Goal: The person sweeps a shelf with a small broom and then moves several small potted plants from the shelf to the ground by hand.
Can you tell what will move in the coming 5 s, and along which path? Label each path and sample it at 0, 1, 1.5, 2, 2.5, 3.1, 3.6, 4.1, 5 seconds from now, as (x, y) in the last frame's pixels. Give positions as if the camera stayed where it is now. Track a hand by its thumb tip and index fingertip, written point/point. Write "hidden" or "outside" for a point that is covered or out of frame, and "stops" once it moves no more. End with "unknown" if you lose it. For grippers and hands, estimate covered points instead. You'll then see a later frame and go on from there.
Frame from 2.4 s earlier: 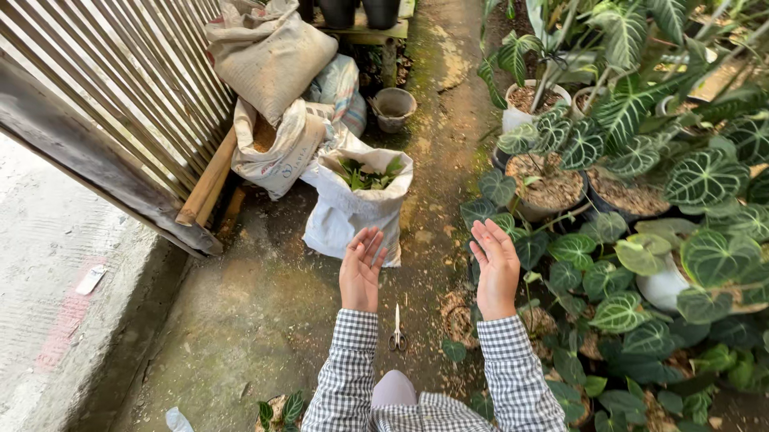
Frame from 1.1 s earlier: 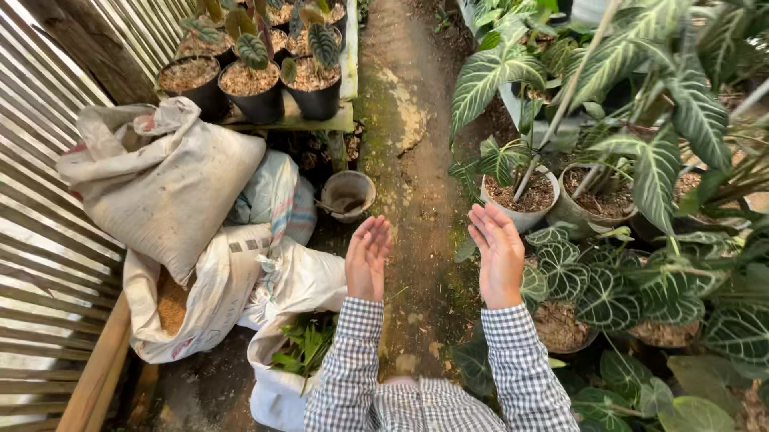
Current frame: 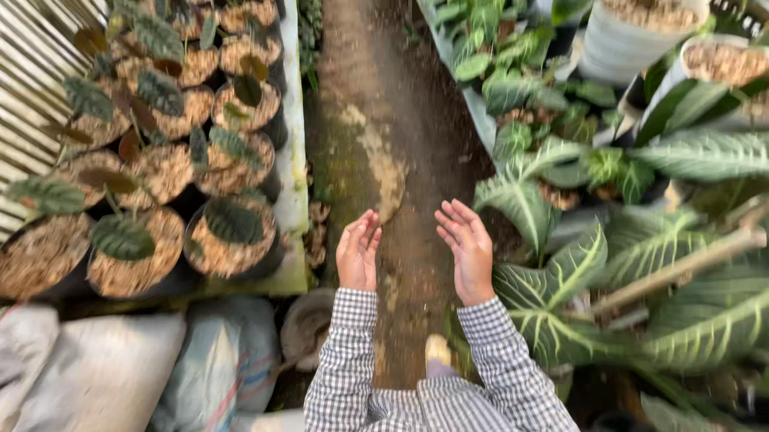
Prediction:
left hand: (359, 226)/(363, 222) (378, 12)/(381, 14) outside outside outside outside outside outside outside
right hand: (458, 223)/(454, 204) outside outside outside outside outside outside outside outside

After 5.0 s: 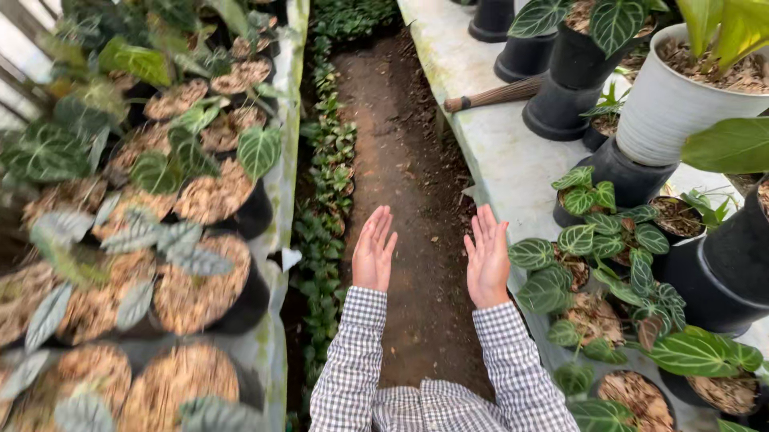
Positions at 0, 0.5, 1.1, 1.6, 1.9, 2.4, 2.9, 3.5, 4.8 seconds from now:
small potted plant with dark green white-veined leaves: (558, 272) (558, 272) (558, 272) (558, 272) (558, 272) (558, 272) (552, 258) (544, 238) (528, 217)
left hand: (369, 223)/(381, 207) (419, 129)/(431, 122) (490, 64)/(506, 65) (556, 112)/(572, 124) (565, 157)/(579, 169) (547, 232)/(550, 238) (546, 236)/(548, 235) (542, 213)/(542, 213) (510, 194)/(517, 199)
right hand: (508, 223)/(487, 206) (531, 136)/(517, 133) (561, 87)/(560, 87) (596, 176)/(617, 182) (592, 239)/(612, 247) (569, 259)/(572, 256) (572, 253)/(577, 254) (545, 252)/(561, 254) (523, 228)/(535, 239)

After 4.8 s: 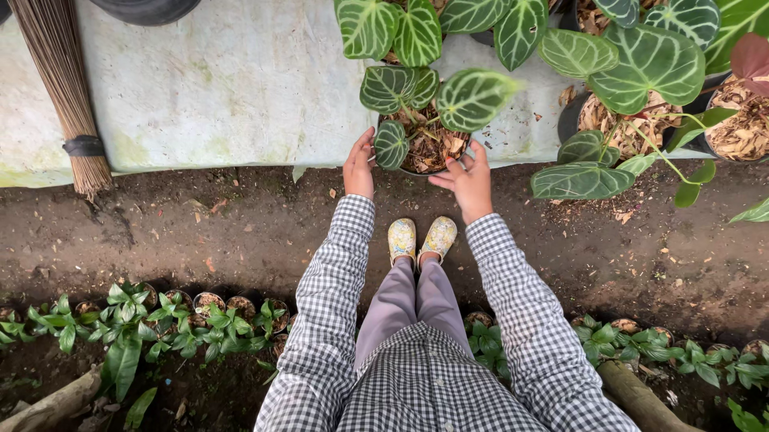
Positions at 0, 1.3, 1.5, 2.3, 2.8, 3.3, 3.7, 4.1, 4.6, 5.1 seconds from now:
small potted plant with dark green white-veined leaves: (423, 132) (359, 131) (345, 128) (341, 126) (340, 126) (343, 121) (350, 140) (421, 174) (722, 251) outside
small potted plant with bright green veined leaves: (396, 24) (399, 6) (405, 24) (442, 99) (442, 101) (442, 100) (465, 120) (604, 206) outside outside
left hand: (366, 147)/(372, 130) (362, 174)/(335, 159) (347, 172)/(324, 157) (334, 164)/(311, 154) (333, 163)/(311, 153) (344, 160)/(316, 154) (353, 183)/(322, 171) (414, 220)/(381, 166) (660, 298)/(639, 211) outside
right hand: (454, 159)/(468, 138) (435, 45)/(434, 34) (441, 69)/(444, 45) (466, 138)/(480, 112) (466, 128)/(480, 98) (476, 115)/(484, 104) (498, 137)/(504, 124) (622, 229)/(618, 198) outside outside

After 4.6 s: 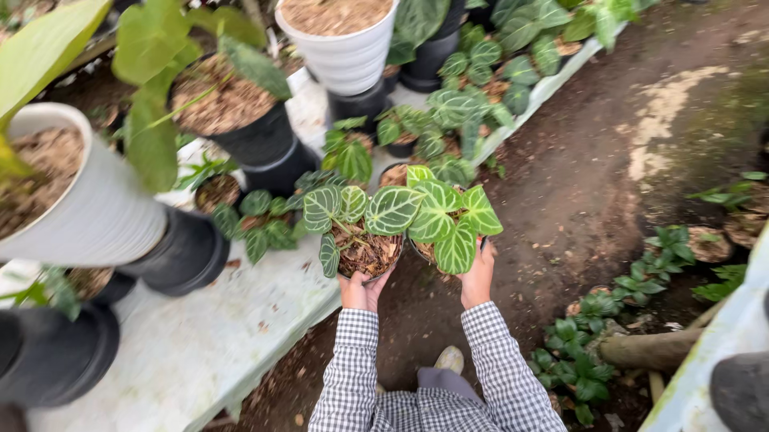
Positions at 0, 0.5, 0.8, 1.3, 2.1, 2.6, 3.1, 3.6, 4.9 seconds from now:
small potted plant with dark green white-veined leaves: (364, 244) (488, 187) (536, 147) (592, 88) (691, 31) outside outside outside outside
small potted plant with bright green veined leaves: (447, 226) (580, 188) (625, 156) (674, 105) outside outside outside outside outside
left hand: (367, 277)/(340, 256) (486, 215)/(456, 197) (528, 171)/(504, 153) (583, 106)/(563, 93) (685, 43)/(659, 34) outside outside outside outside
right hand: (477, 237)/(471, 228) (609, 206)/(606, 204) (652, 174)/(648, 174) (702, 120)/(696, 130) outside outside outside outside outside

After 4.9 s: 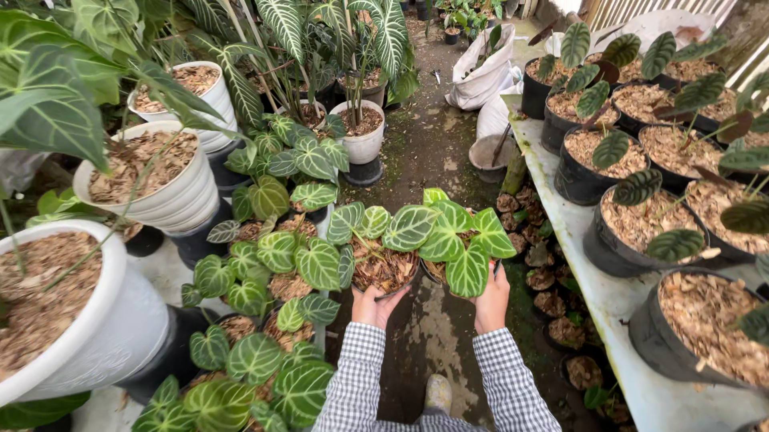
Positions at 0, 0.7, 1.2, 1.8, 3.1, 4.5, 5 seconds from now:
small potted plant with dark green white-veined leaves: (382, 260) (398, 165) (385, 113) (410, 79) (438, 15) outside outside
small potted plant with bright green veined leaves: (460, 250) (460, 148) (438, 101) (457, 68) (477, 5) outside outside
left hand: (382, 287)/(365, 265) (399, 181)/(378, 174) (381, 123)/(364, 128) (406, 87)/(390, 92) (433, 20)/(426, 23) outside outside
right hand: (489, 261)/(487, 252) (482, 151)/(477, 149) (454, 108)/(456, 107) (471, 70)/(472, 73) (487, 7)/(487, 10) outside outside

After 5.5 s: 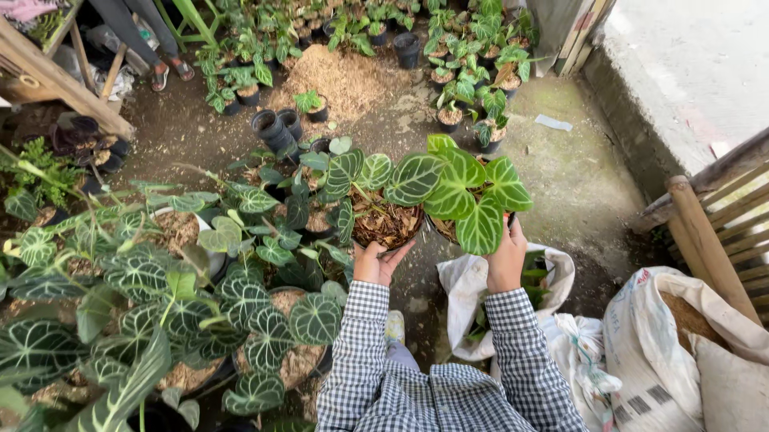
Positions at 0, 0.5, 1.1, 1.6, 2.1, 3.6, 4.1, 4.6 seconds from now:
small potted plant with dark green white-veined leaves: (384, 216) (368, 145) (354, 107) (373, 53) (388, 9) outside outside outside
small potted plant with bright green veined leaves: (472, 202) (439, 131) (412, 82) (430, 27) outside outside outside outside
left hand: (384, 244)/(363, 223) (364, 166)/(344, 162) (352, 123)/(336, 120) (375, 70)/(354, 74) (388, 22)/(379, 22) outside outside outside
right hand: (505, 216)/(495, 206) (463, 142)/(457, 138) (436, 85)/(429, 84) (453, 31)/(447, 32) outside outside outside outside

